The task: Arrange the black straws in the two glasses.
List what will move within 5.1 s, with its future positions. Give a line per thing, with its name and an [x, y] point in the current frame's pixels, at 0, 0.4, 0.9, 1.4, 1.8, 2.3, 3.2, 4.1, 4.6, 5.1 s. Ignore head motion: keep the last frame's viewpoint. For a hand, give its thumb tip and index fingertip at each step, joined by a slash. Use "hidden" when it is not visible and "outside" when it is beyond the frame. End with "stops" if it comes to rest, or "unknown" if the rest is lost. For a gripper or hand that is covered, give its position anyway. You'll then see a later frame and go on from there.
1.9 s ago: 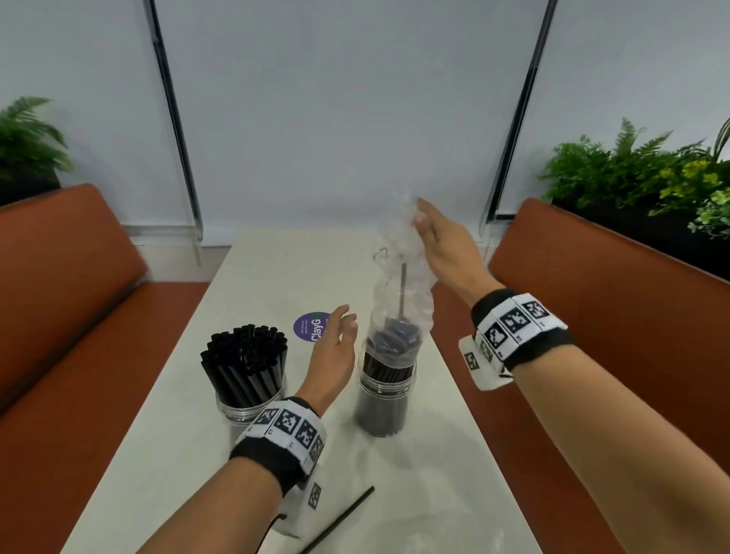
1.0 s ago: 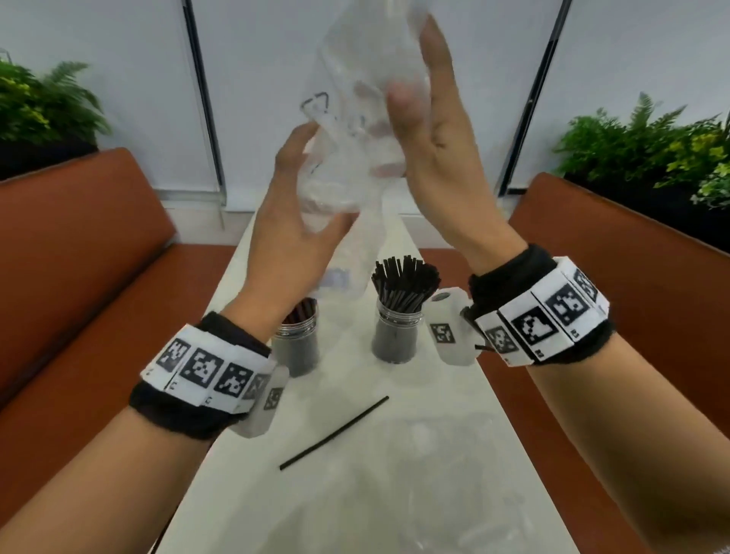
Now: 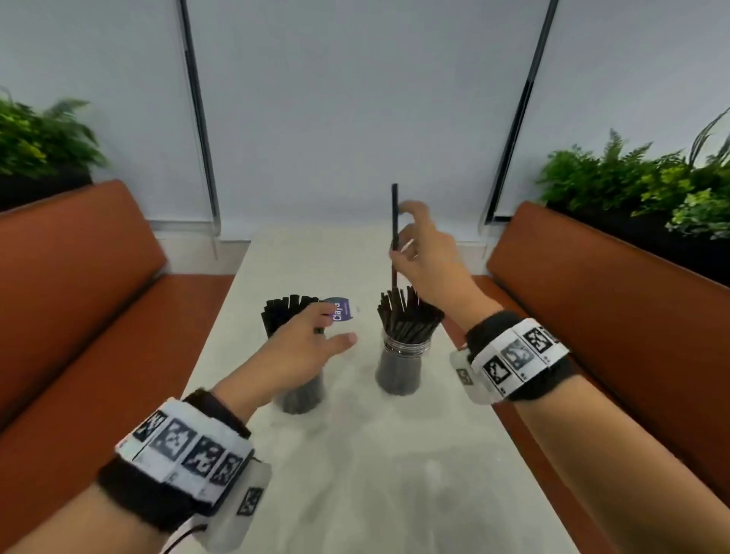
single black straw: [395, 238] [427, 258] hidden hidden hidden hidden hidden hidden hidden hidden
bundle of thin black straws: [405, 337] [405, 337] [410, 331] stops
bundle of thick black straws: [292, 331] [292, 331] [292, 331] [292, 331] [292, 331] [297, 345] [305, 342] [308, 337] stops
left hand: [356, 332]/[342, 307] [431, 343]/[376, 328] [436, 346]/[406, 301] [437, 328]/[401, 280] [405, 310]/[382, 265] [289, 368]/[266, 318] [328, 348]/[299, 300] [323, 337]/[294, 277] [323, 353]/[309, 304] [316, 356]/[304, 303]
right hand: [393, 252]/[390, 211] [428, 261]/[439, 217] [415, 349]/[423, 305] [421, 310]/[416, 298] [426, 286]/[447, 248] [272, 353]/[305, 310] [295, 338]/[304, 306] [315, 324]/[314, 299] [300, 333]/[311, 296] [310, 344]/[316, 306]

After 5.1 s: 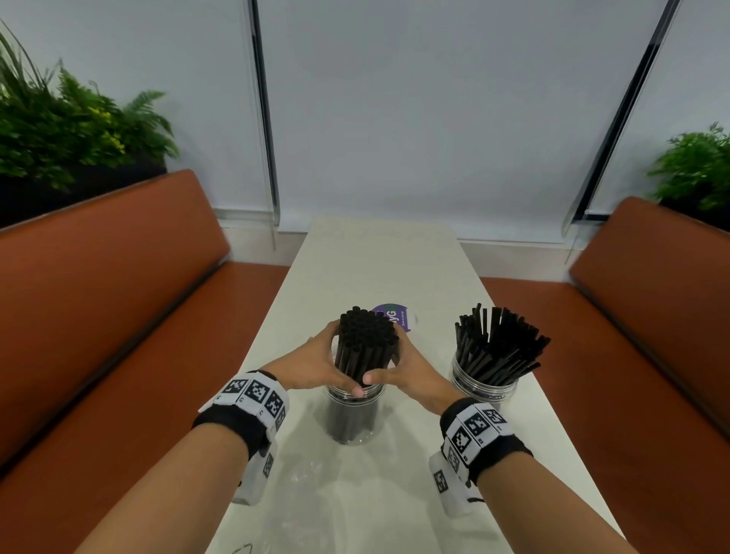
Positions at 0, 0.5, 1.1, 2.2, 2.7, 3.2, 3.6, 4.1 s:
left hand: [365, 393]/[355, 321] [376, 386]/[361, 312] [362, 395]/[349, 325] [524, 340]/[483, 310] [534, 354]/[486, 300] [536, 365]/[498, 321] [534, 347]/[488, 310] [530, 355]/[500, 315]
right hand: [358, 379]/[369, 326] [347, 371]/[363, 322] [365, 373]/[393, 318] [483, 366]/[483, 330] [484, 366]/[489, 319] [484, 380]/[480, 336] [498, 379]/[487, 340] [482, 368]/[490, 324]

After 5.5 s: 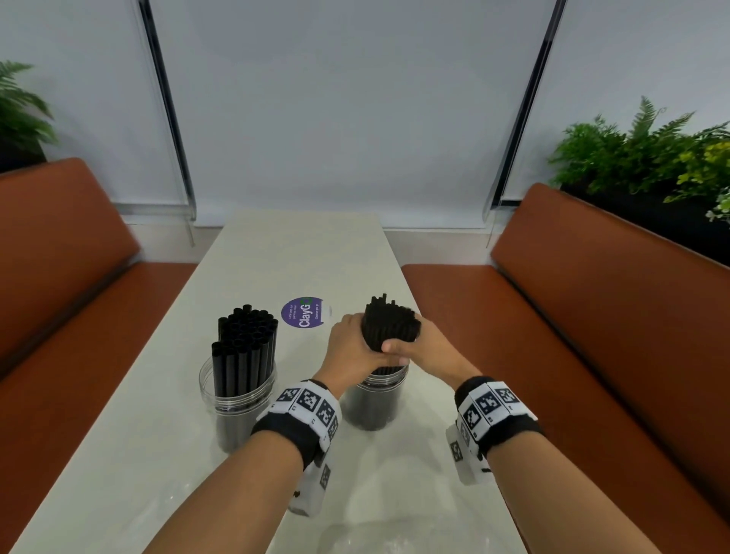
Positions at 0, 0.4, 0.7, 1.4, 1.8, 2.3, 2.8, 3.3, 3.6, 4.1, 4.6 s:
bundle of thin black straws: [382, 355] [387, 353] [386, 356] [384, 341] [386, 356] [385, 356] [389, 331] [389, 354] [388, 356] stops
left hand: [422, 361]/[391, 328] [408, 356]/[390, 315] [413, 370]/[385, 318] [406, 349]/[386, 302] [415, 373]/[399, 334] [416, 385]/[388, 316] [416, 321]/[395, 290] [415, 354]/[402, 312] [415, 374]/[393, 337] [416, 375]/[399, 317] [413, 379]/[383, 320]
right hand: [372, 345]/[381, 315] [370, 349]/[382, 316] [383, 353]/[384, 322] [369, 340]/[383, 301] [375, 350]/[382, 320] [388, 362]/[396, 311] [374, 327]/[389, 291] [379, 349]/[387, 309] [380, 356]/[388, 320] [375, 361]/[387, 318] [391, 358]/[383, 325]

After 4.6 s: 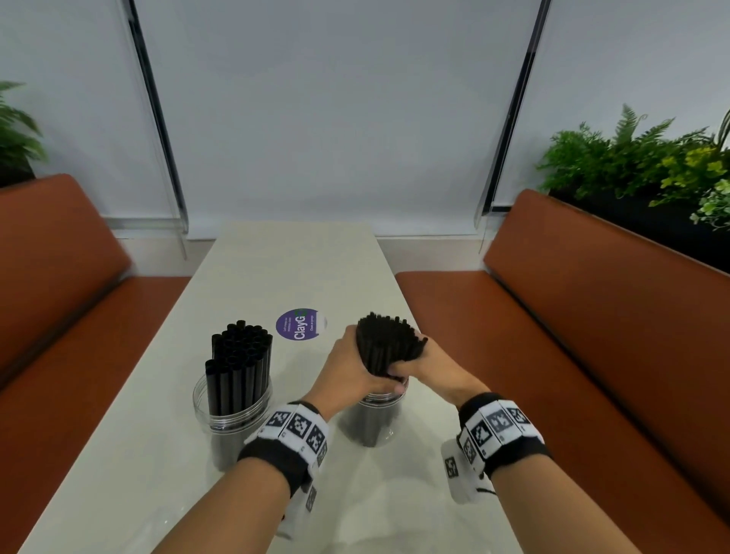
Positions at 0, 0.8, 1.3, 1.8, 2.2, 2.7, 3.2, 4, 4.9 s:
left hand: [409, 390]/[378, 331] [408, 383]/[386, 338] [400, 387]/[374, 323] [410, 388]/[397, 337] [414, 394]/[396, 346] [411, 407]/[384, 334] [418, 392]/[398, 335] [411, 411]/[381, 340] [420, 388]/[398, 337]
right hand: [386, 370]/[378, 336] [376, 360]/[379, 339] [384, 376]/[391, 333] [378, 373]/[383, 336] [379, 372]/[388, 340] [391, 389]/[398, 336] [384, 374]/[386, 343] [388, 394]/[399, 342] [383, 365]/[391, 338]

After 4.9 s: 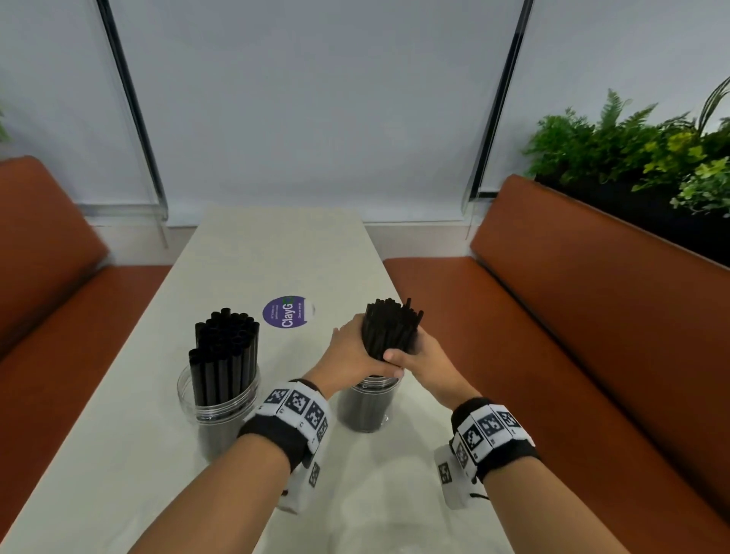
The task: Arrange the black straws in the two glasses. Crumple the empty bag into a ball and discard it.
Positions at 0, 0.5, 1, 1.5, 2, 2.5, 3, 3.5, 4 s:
clear plastic bag with recycling mark: [126, 534] [126, 534] [126, 534] [126, 534] [126, 534] outside outside outside outside
clear plastic bag: [399, 539] [399, 539] [399, 539] [399, 539] [399, 539] [381, 457] [283, 453] [293, 447] [249, 465]
left hand: [411, 373]/[389, 323] [402, 386]/[379, 312] [402, 380]/[386, 330] [383, 405]/[350, 322] outside outside outside outside outside
right hand: [374, 351]/[382, 323] [389, 349]/[408, 292] [375, 368]/[383, 321] [381, 398]/[401, 332] outside outside outside outside outside

